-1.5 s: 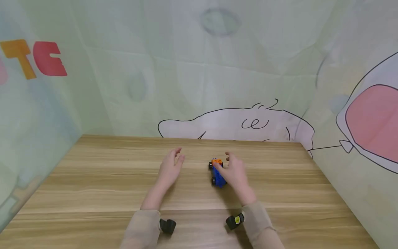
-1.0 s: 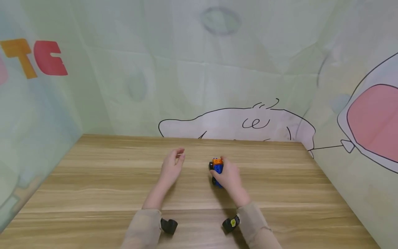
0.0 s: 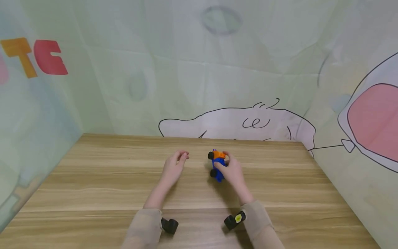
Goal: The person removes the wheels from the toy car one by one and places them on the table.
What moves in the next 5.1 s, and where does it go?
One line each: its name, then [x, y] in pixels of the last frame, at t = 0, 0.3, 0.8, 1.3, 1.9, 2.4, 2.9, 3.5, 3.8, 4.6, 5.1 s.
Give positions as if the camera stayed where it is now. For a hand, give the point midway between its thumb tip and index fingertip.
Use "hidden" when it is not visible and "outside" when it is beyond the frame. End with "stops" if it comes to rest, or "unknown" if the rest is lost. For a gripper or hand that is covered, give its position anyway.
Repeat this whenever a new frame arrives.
blue and orange toy car: [218, 165] [214, 164] [206, 167] [203, 170] [204, 173] [205, 176] [206, 174] [206, 172] [205, 172] [205, 171] [209, 169]
black toy wheel: [211, 156] [207, 153] [199, 157] [197, 161] [198, 164] [202, 167] [202, 168] [202, 169] [201, 169] [199, 167] [199, 164]
black toy wheel: [213, 173] [211, 172] [205, 177] [202, 181] [202, 184] [202, 187] [201, 187] [201, 185] [201, 185] [202, 184] [205, 181]
left hand: [181, 152] [182, 155] [185, 160] [188, 163] [192, 165] [193, 168] [195, 168] [196, 168] [194, 169] stops
right hand: [211, 156] [208, 155] [200, 158] [196, 161] [194, 167] [192, 172] [192, 169] [193, 167] [192, 167] [193, 167] [197, 165]

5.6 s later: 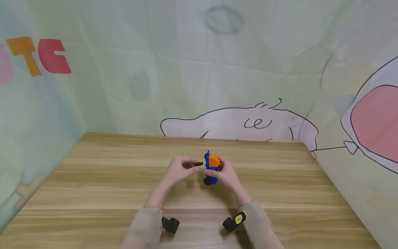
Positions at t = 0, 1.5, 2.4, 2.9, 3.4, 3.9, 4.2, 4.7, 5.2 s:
black toy wheel: [198, 164] [185, 171] [184, 172] hidden hidden hidden [182, 170] stops
left hand: [194, 164] [178, 171] [178, 170] [183, 163] [193, 170] [201, 178] [200, 180] [198, 182] [197, 185]

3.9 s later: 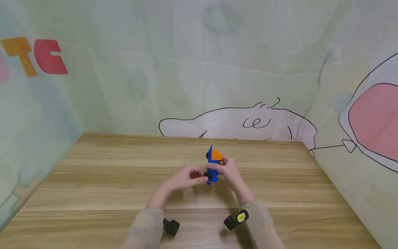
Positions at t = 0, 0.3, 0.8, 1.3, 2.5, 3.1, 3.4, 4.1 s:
blue and orange toy car: [214, 165] [212, 166] [210, 169] [209, 171] [209, 173] [211, 175] [208, 176] [213, 173]
black toy wheel: [208, 176] [206, 177] [205, 180] [204, 182] [205, 183] [205, 182] [204, 177] [196, 166]
left hand: [200, 178] [199, 180] [197, 183] [196, 185] [196, 187] [198, 186] [196, 181] [190, 167]
right hand: [202, 161] [200, 162] [199, 165] [197, 166] [198, 168] [200, 170] [199, 171] [203, 168]

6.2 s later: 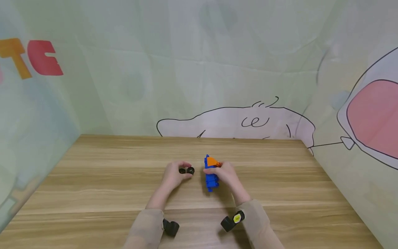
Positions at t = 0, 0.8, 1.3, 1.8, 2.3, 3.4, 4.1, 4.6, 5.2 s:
blue and orange toy car: [211, 173] [212, 173] [213, 171] [212, 166] [211, 160] [200, 163] [201, 170] [202, 171] [208, 162]
black toy wheel: hidden hidden hidden hidden [206, 151] [199, 156] [203, 168] [204, 174] [206, 170]
left hand: [185, 169] [183, 170] [182, 162] [185, 157] [196, 165] [188, 163] [189, 162] [191, 161] [190, 167]
right hand: [203, 167] [204, 167] [204, 164] [201, 161] [198, 159] [197, 153] [197, 166] [194, 167] [201, 159]

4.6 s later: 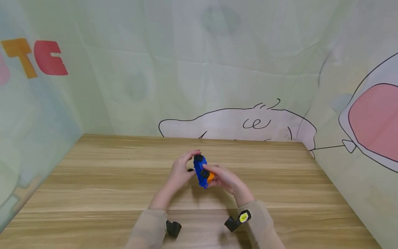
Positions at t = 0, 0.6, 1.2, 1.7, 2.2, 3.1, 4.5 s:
blue and orange toy car: [203, 172] [209, 163] [206, 163] [206, 164] [206, 165] [206, 167] [210, 169]
black toy wheel: [205, 174] [207, 171] [204, 173] [203, 175] [203, 176] [202, 179] [197, 168]
left hand: [192, 161] [191, 167] [197, 178] [197, 179] [197, 181] [196, 183] [194, 172]
right hand: [195, 167] [202, 159] [200, 160] [198, 161] [198, 163] [196, 167] [202, 167]

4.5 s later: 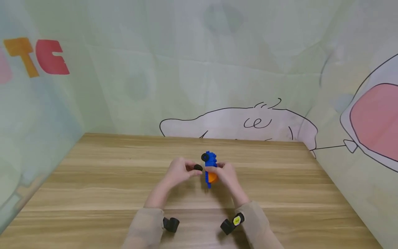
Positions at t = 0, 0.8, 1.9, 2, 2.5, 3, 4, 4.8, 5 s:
blue and orange toy car: [211, 169] [213, 168] [213, 168] [213, 168] [213, 168] [213, 168] [202, 173] stops
black toy wheel: [198, 167] [181, 162] [175, 170] [175, 171] [176, 172] [176, 172] hidden hidden hidden
left hand: [194, 171] [174, 163] [169, 169] [169, 170] [170, 170] [175, 160] [189, 166] [190, 167] [191, 168]
right hand: [202, 166] [205, 164] [205, 165] [205, 165] [205, 166] [204, 165] [191, 171] stops

